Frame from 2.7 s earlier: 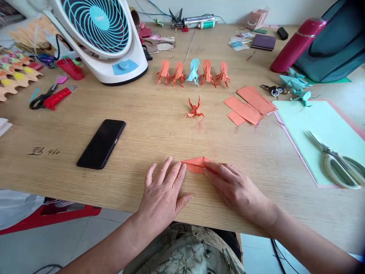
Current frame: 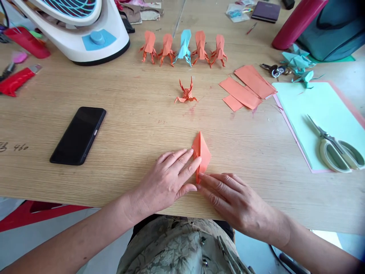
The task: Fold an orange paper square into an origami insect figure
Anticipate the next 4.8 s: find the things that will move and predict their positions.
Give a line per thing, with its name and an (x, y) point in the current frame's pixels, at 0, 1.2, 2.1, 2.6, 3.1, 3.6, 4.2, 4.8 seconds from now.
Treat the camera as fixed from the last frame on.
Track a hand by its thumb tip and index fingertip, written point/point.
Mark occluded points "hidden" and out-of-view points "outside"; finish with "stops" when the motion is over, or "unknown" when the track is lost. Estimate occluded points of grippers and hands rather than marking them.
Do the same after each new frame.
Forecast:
partly folded orange origami paper: (201, 156) (195, 162) (193, 159) (194, 158) (192, 159) (193, 158) (190, 160) (195, 160)
left hand: (200, 189)/(199, 159) (189, 169)/(194, 164) (186, 168)/(192, 162) (188, 175)/(193, 166) (189, 175)/(192, 167) (187, 173)/(193, 161) (182, 173)/(188, 161) (192, 179)/(194, 159)
right hand: (213, 202)/(199, 189) (204, 170)/(196, 167) (199, 171)/(193, 166) (205, 167)/(194, 159) (203, 167)/(192, 157) (203, 166)/(192, 157) (202, 165)/(193, 156) (205, 164)/(196, 155)

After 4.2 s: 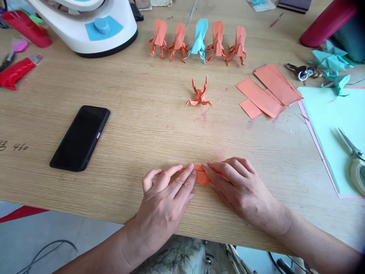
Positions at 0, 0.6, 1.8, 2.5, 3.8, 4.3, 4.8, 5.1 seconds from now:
partly folded orange origami paper: (201, 174) (206, 173) (203, 174) (197, 173) (196, 174) (194, 172) stops
left hand: (192, 189)/(198, 174) (202, 194)/(205, 172) (197, 180)/(200, 177) (190, 187)/(197, 178) (184, 177)/(186, 179) (181, 174)/(180, 177) (178, 171)/(179, 175) (176, 170)/(178, 175)
right hand: (215, 180)/(204, 169) (217, 179)/(207, 167) (212, 180)/(204, 178) (208, 186)/(200, 182) (209, 181)/(205, 184) (207, 176)/(207, 182) (205, 174)/(208, 180) (205, 172)/(208, 179)

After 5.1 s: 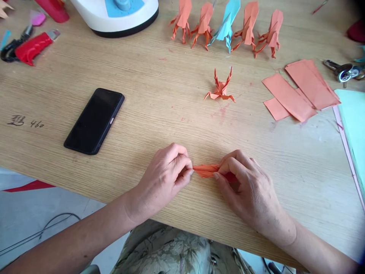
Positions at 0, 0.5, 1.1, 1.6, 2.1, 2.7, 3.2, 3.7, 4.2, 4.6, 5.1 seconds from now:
partly folded orange origami paper: (206, 170) (206, 171) (206, 170) (207, 170) (206, 170) (211, 169) (206, 171) (207, 170) (207, 171) (215, 170) (216, 170)
left hand: (188, 166)/(190, 171) (183, 167)/(188, 172) (192, 168)/(192, 171) (191, 166)/(192, 173) (189, 167)/(190, 173) (194, 195)/(211, 178) (192, 198)/(200, 173) (204, 209)/(202, 172) (206, 215)/(204, 171) (218, 230)/(213, 173) (220, 222)/(214, 173)
right hand: (219, 172)/(222, 179) (218, 172)/(222, 180) (218, 172)/(223, 180) (218, 171)/(224, 180) (218, 170)/(220, 176) (220, 171)/(221, 178) (221, 171)/(221, 178) (222, 172)/(222, 179) (222, 172)/(222, 179) (225, 176)/(226, 179) (228, 177)/(230, 185)

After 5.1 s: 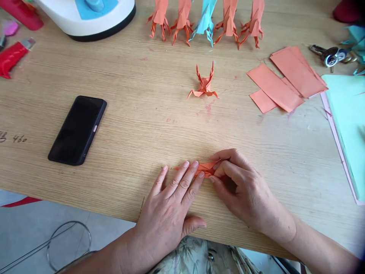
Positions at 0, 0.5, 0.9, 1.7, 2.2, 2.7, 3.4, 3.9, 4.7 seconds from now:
partly folded orange origami paper: (205, 169) (205, 169) (205, 169) (205, 169) (206, 170) (209, 169) (208, 168) (211, 168) (211, 175)
left hand: (211, 221)/(203, 172) (214, 218)/(203, 172) (214, 218)/(204, 172) (213, 216)/(205, 172) (213, 216)/(206, 173) (211, 216)/(209, 173) (210, 221)/(208, 174) (210, 217)/(208, 174) (200, 200)/(207, 179)
right hand: (215, 175)/(218, 184) (219, 175)/(213, 177) (216, 175)/(211, 172) (217, 173)/(207, 166) (217, 178)/(204, 170) (215, 178)/(211, 173) (217, 173)/(216, 177) (222, 177)/(219, 177) (227, 186)/(219, 181)

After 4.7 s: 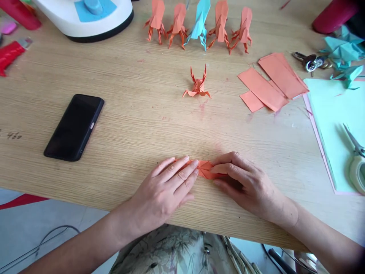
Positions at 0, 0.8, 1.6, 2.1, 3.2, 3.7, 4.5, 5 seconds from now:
partly folded orange origami paper: (204, 169) (202, 170) (197, 166) (197, 166) (204, 170) (205, 170) (202, 168) (203, 167)
left hand: (194, 194)/(201, 173) (195, 171)/(194, 172) (187, 164)/(188, 167) (187, 163)/(184, 163) (196, 202)/(201, 168) (200, 215)/(202, 167) (205, 220)/(200, 167) (199, 216)/(203, 168)
right hand: (219, 179)/(211, 174) (212, 174)/(203, 172) (215, 176)/(197, 173) (216, 178)/(198, 174) (222, 178)/(206, 175) (224, 189)/(206, 181) (217, 189)/(206, 180) (223, 186)/(206, 179)

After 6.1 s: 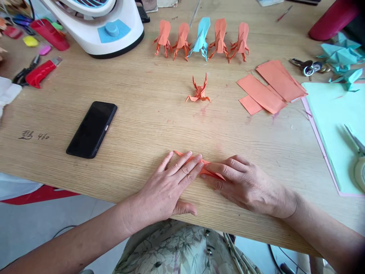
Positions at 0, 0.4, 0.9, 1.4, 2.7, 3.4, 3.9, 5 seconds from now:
left hand: (201, 216)/(203, 164) (196, 207)/(206, 162) (195, 183)/(206, 163) (201, 213)/(204, 164) (199, 198)/(199, 167) (198, 195)/(199, 170) (194, 183)/(198, 162) (190, 160)/(189, 157)
right hand: (219, 186)/(202, 177) (223, 187)/(210, 178) (223, 179)/(205, 170) (224, 183)/(204, 174) (217, 177)/(198, 168) (212, 180)/(195, 167) (210, 178)/(196, 170) (213, 178)/(200, 171)

